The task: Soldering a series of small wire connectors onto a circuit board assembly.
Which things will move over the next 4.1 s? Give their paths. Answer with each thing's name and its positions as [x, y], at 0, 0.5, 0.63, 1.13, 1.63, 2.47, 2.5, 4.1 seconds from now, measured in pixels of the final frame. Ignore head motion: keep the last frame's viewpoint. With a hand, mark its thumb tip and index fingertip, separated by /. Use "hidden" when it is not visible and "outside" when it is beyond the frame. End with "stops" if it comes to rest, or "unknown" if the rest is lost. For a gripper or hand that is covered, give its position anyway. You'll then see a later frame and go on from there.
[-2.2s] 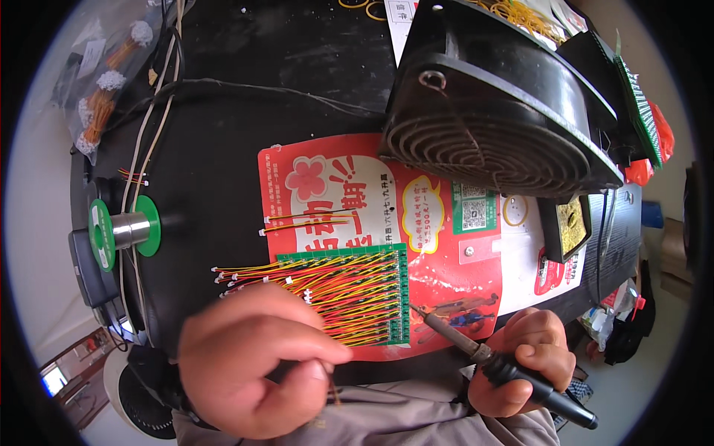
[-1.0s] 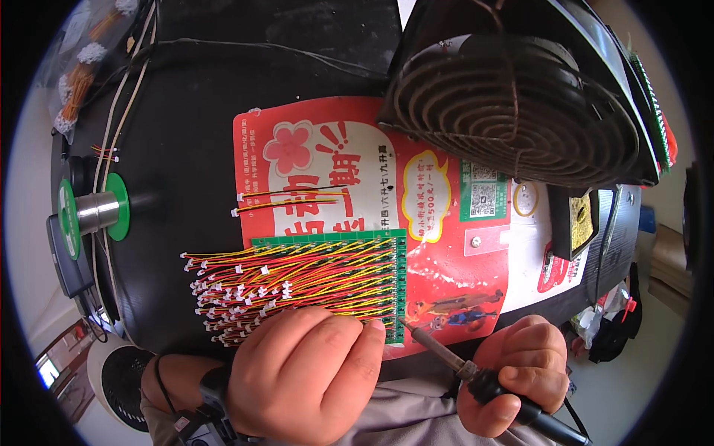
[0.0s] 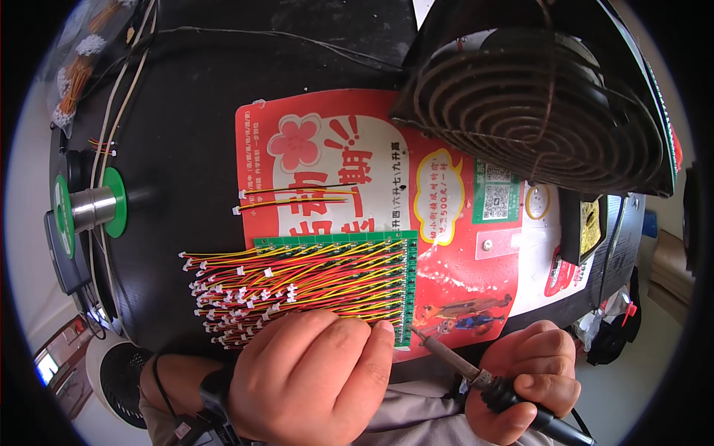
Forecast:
soldering iron: [496, 391] [483, 390] [482, 389] [480, 389] [486, 391] [482, 391] [481, 391] [507, 371]
left hand: [362, 350]/[383, 325] [366, 341]/[382, 334] [366, 340]/[382, 334] [367, 350]/[380, 335] [365, 341]/[383, 331] [365, 346]/[382, 333] [364, 345]/[381, 332] [354, 381]/[362, 359]
right hand: [515, 425]/[525, 380] [501, 415]/[511, 382] [489, 412]/[503, 380] [496, 413]/[509, 382] [502, 418]/[516, 383] [495, 411]/[508, 382] [496, 411]/[508, 382] [526, 393]/[530, 358]

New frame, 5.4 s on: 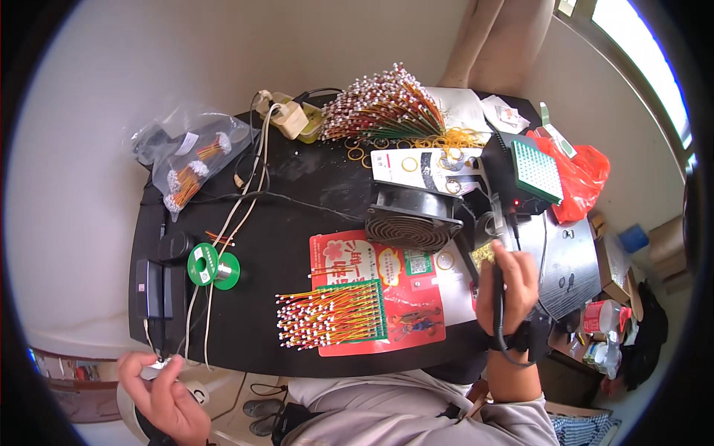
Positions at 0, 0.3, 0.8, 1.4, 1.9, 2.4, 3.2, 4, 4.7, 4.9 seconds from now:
soldering iron: [499, 254] [510, 287] [492, 288] [477, 290] [476, 291] [475, 291] [464, 296] stops
strand of solder wire: hidden [321, 397] [385, 351] [383, 308] [383, 312] [383, 310] [379, 305] [380, 304] stops
left hand: [194, 379]/[184, 363] [328, 369]/[329, 366] [372, 316]/[385, 298] [349, 309]/[359, 291] [356, 310]/[359, 289] [358, 312]/[362, 288] [359, 306]/[358, 288] stops
right hand: [500, 266]/[509, 246] [512, 297]/[518, 282] [518, 272]/[495, 276] [504, 272]/[480, 280] [502, 273]/[479, 281] [501, 273]/[477, 282] [486, 291]/[467, 281] [481, 297]/[467, 284] stops

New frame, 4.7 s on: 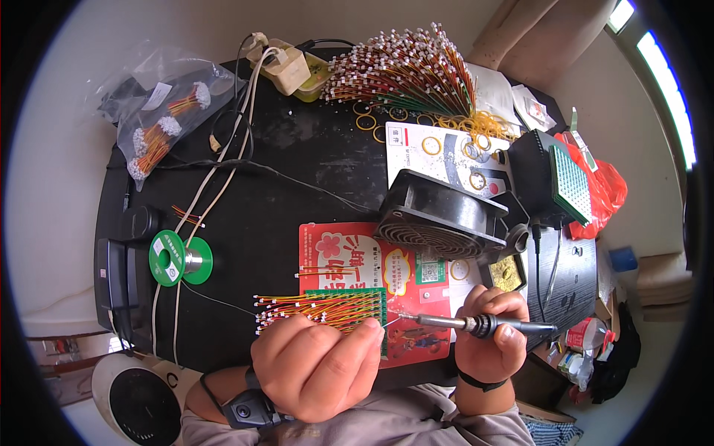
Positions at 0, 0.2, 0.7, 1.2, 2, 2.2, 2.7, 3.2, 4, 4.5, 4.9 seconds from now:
soldering iron: [481, 326] [483, 326] [565, 308] [535, 287] [481, 362] [465, 356] [468, 355] [465, 363] [464, 363] [437, 379] [435, 379]
red and yellow wire connector: [328, 268] [328, 268] [328, 268] [328, 268] [328, 268] [331, 268] [329, 294] [328, 328] [371, 348] stops
strand of solder wire: [388, 323] [390, 323] [232, 310] [199, 356] [195, 339] [193, 333] [190, 318] stops
left hand: [360, 330]/[371, 321] [363, 328]/[372, 318] [360, 345]/[371, 344] [263, 419]/[260, 418] [294, 282]/[299, 269] [298, 273]/[307, 264] [287, 284]/[298, 273] [337, 341]/[336, 332] [358, 370]/[370, 354] [359, 363]/[373, 348] [361, 364]/[371, 347]
right hand: [503, 333]/[486, 312] [504, 333]/[488, 310] [552, 323]/[575, 308] [517, 286]/[534, 272] [477, 397]/[504, 347] [455, 388]/[485, 345] [451, 399]/[487, 350] [461, 391]/[478, 347] [477, 379]/[482, 353] [439, 392]/[454, 375] [437, 390]/[452, 375]

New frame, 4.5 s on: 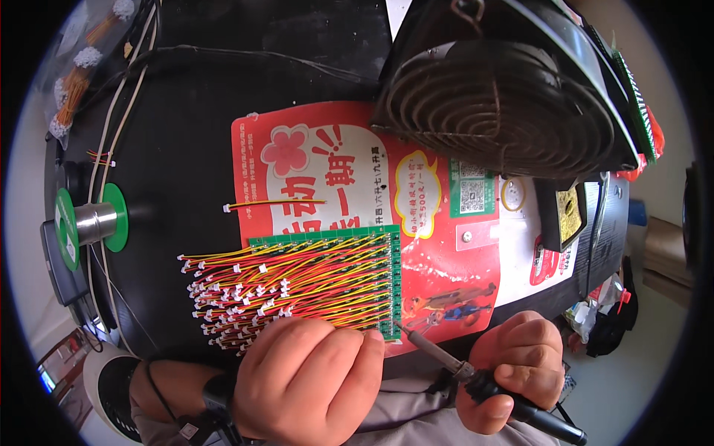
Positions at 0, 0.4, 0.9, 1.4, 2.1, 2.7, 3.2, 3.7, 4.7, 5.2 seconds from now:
left hand: [356, 352]/[376, 333] [359, 352]/[374, 331] [355, 353]/[370, 330] [354, 354]/[371, 328] [360, 349]/[373, 337] [358, 357]/[371, 335] [361, 357]/[370, 337] [361, 348]/[373, 335] [358, 353]/[373, 330] [224, 246]/[229, 219]
right hand: [484, 409]/[502, 372] [478, 402]/[499, 373] [468, 402]/[496, 370] [465, 403]/[495, 370] [492, 403]/[518, 372] [462, 404]/[494, 374] [469, 404]/[500, 376] unknown

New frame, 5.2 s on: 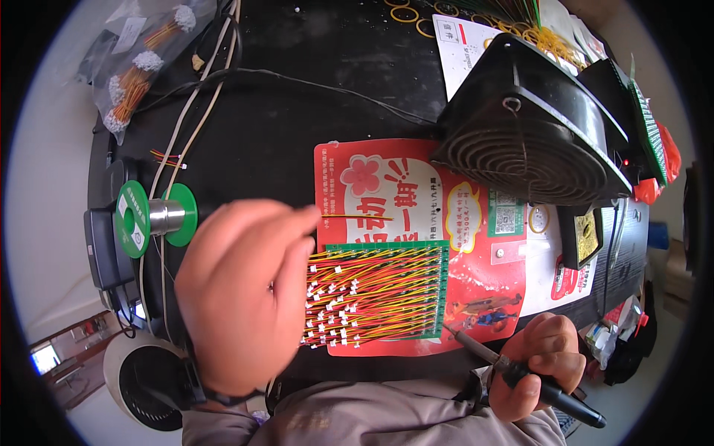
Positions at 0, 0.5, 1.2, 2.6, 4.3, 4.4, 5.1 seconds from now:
soldering iron: [512, 371] [513, 372] [510, 373] [499, 374] stops
red and yellow wire connector: [350, 216] [311, 202] [419, 383] [407, 330] [407, 337] stops
left hand: [299, 248]/[309, 226] [272, 241]/[294, 208] [394, 357]/[417, 357] [400, 356]/[416, 331] [401, 350]/[418, 341] stops
right hand: [524, 386]/[538, 363] [514, 385]/[536, 361] [514, 391]/[533, 367] [497, 392]/[520, 372] stops

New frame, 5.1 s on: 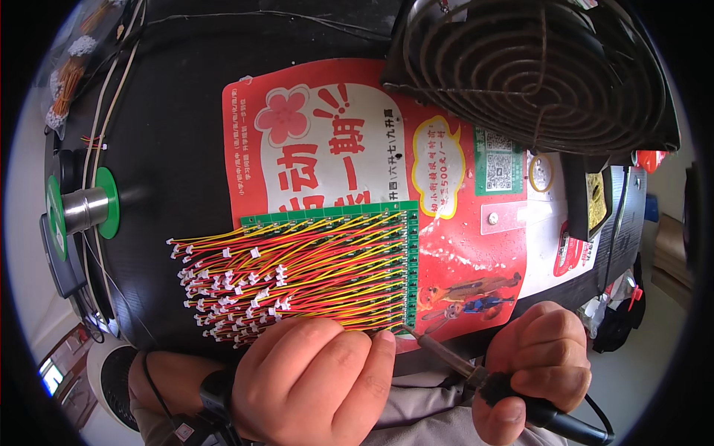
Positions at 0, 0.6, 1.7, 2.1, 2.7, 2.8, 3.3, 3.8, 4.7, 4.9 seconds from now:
soldering iron: [493, 386] [503, 387] [493, 388] [491, 388] [495, 390] [492, 386] [488, 388] [493, 394] [535, 375] [533, 372]
left hand: [366, 350]/[385, 333] [373, 350]/[375, 343] [370, 348]/[375, 338] [369, 351]/[376, 341] [379, 355]/[391, 333] [376, 357]/[386, 341] [377, 358]/[384, 339] [370, 350]/[377, 339] [351, 324]/[372, 324] [347, 323]/[368, 325]
right hand: [487, 409]/[517, 382] [469, 414]/[515, 385] [486, 411]/[518, 383] [492, 409]/[522, 384] [490, 411]/[518, 384] [486, 411]/[516, 385] [487, 411]/[518, 383] [490, 415]/[517, 387] [557, 406]/[569, 364] [557, 401]/[567, 361]

